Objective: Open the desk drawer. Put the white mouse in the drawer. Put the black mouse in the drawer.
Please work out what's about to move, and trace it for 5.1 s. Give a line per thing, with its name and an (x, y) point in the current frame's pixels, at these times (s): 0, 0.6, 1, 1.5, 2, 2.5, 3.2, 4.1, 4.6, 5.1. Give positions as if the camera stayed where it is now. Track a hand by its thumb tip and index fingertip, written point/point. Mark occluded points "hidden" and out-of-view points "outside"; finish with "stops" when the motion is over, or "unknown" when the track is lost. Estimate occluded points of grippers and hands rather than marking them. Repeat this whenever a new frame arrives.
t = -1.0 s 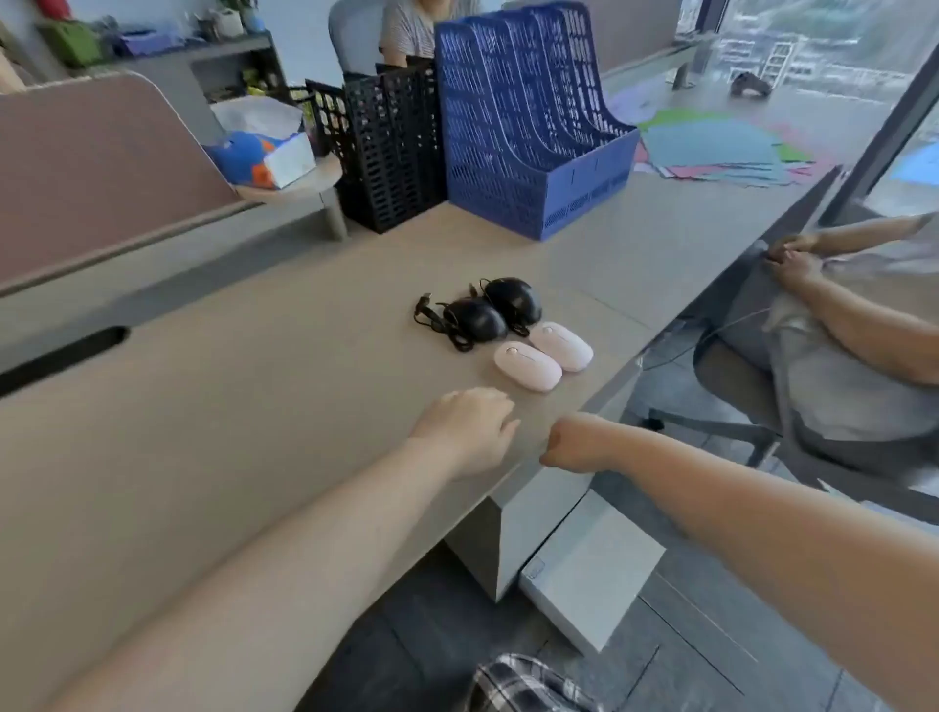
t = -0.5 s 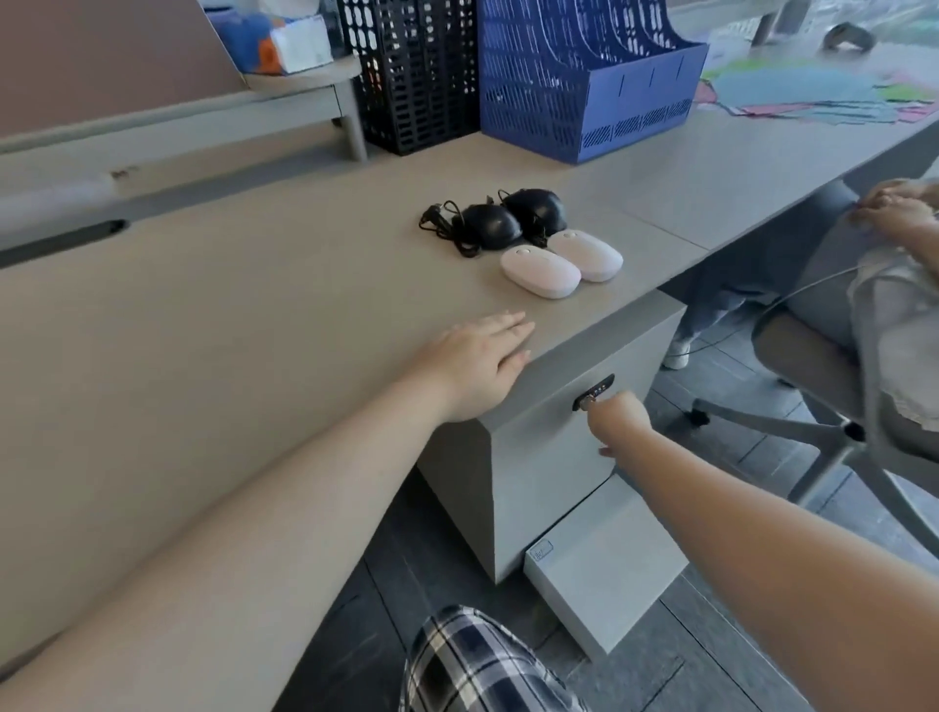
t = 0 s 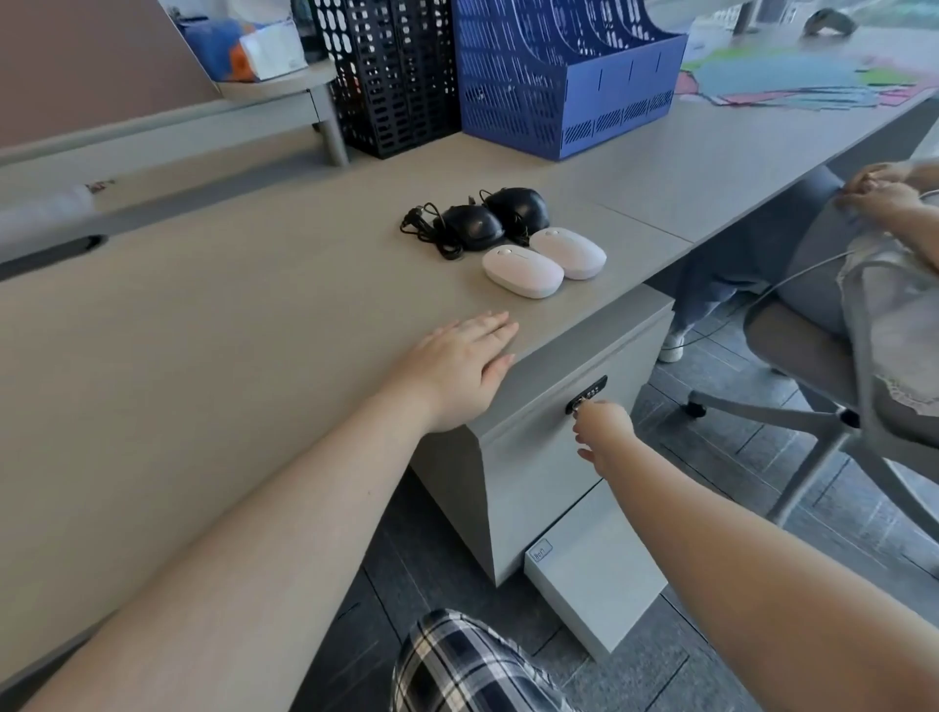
desk drawer: (560, 433) (591, 464) (669, 522) (681, 522) stops
white wireless mouse: (522, 272) (522, 272) (522, 272) (522, 272) (522, 272) (533, 270) (639, 395) (592, 448) (586, 455) (586, 455)
white wireless mouse: (568, 252) (568, 252) (568, 252) (568, 252) (568, 252) (574, 249) (674, 383) (615, 428) (623, 436) (623, 436)
left hand: (506, 350)/(515, 314) (524, 387)/(506, 324) (527, 402)/(506, 340) (536, 355)/(506, 370) (555, 303)/(498, 248) (578, 289)/(488, 237) (678, 426)/(600, 361) (615, 477)/(559, 416) (625, 376)/(611, 384) (506, 268)/(472, 214)
right hand: (584, 415)/(578, 416) (596, 418)/(610, 441) (737, 510)/(760, 541) (721, 482)/(742, 517) (592, 266)/(606, 245) (570, 261)/(598, 235) (666, 410)/(689, 390) (613, 449)/(633, 427) (639, 337)/(651, 361) (535, 237)/(545, 200)

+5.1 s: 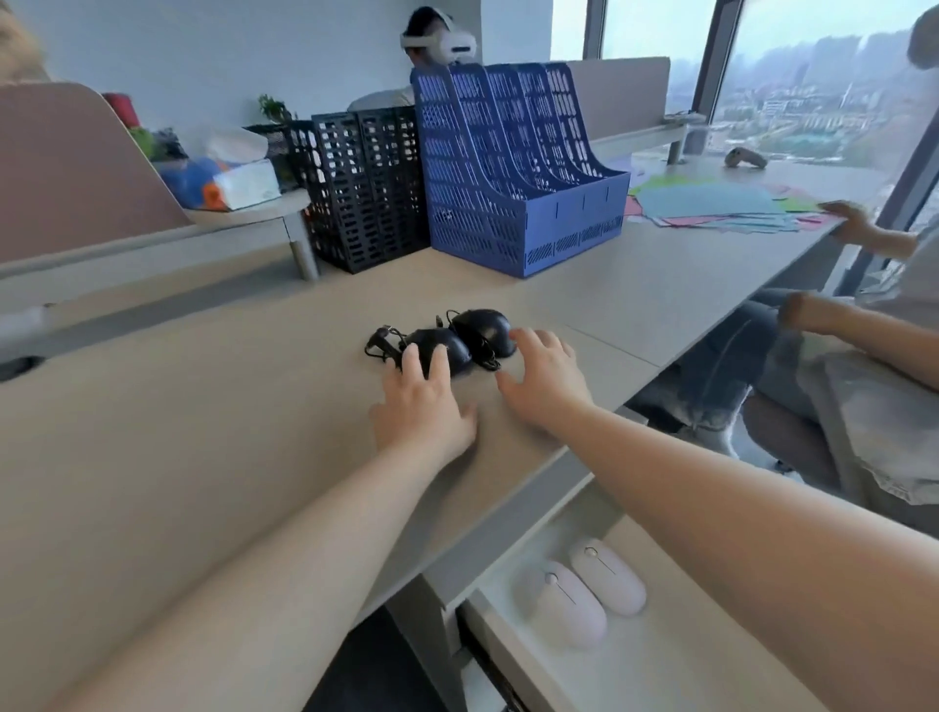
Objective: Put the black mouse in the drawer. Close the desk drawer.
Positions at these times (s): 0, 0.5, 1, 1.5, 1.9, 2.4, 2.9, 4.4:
desk drawer: (653, 646) (653, 646) (653, 646) (653, 646) (653, 646) (653, 646) (653, 646) (648, 671)
black wired mouse: (436, 349) (432, 348) (444, 400) (573, 513) (625, 617) (643, 661) (636, 662) (563, 625)
black wired mouse: (483, 333) (470, 326) (496, 377) (638, 502) (712, 607) (699, 652) (684, 638) (606, 576)
left hand: (472, 399)/(437, 344) (484, 361)/(447, 340) (488, 423)/(460, 406) (649, 555)/(604, 504) (707, 656)/(653, 596) (691, 700)/(671, 639) (678, 711)/(662, 666) (517, 454)/(479, 415)
right hand: (501, 368)/(510, 328) (457, 339)/(474, 307) (488, 403)/(504, 364) (621, 525)/(631, 478) (712, 653)/(709, 582) (698, 691)/(693, 623) (679, 678)/(669, 603) (735, 581)/(757, 520)

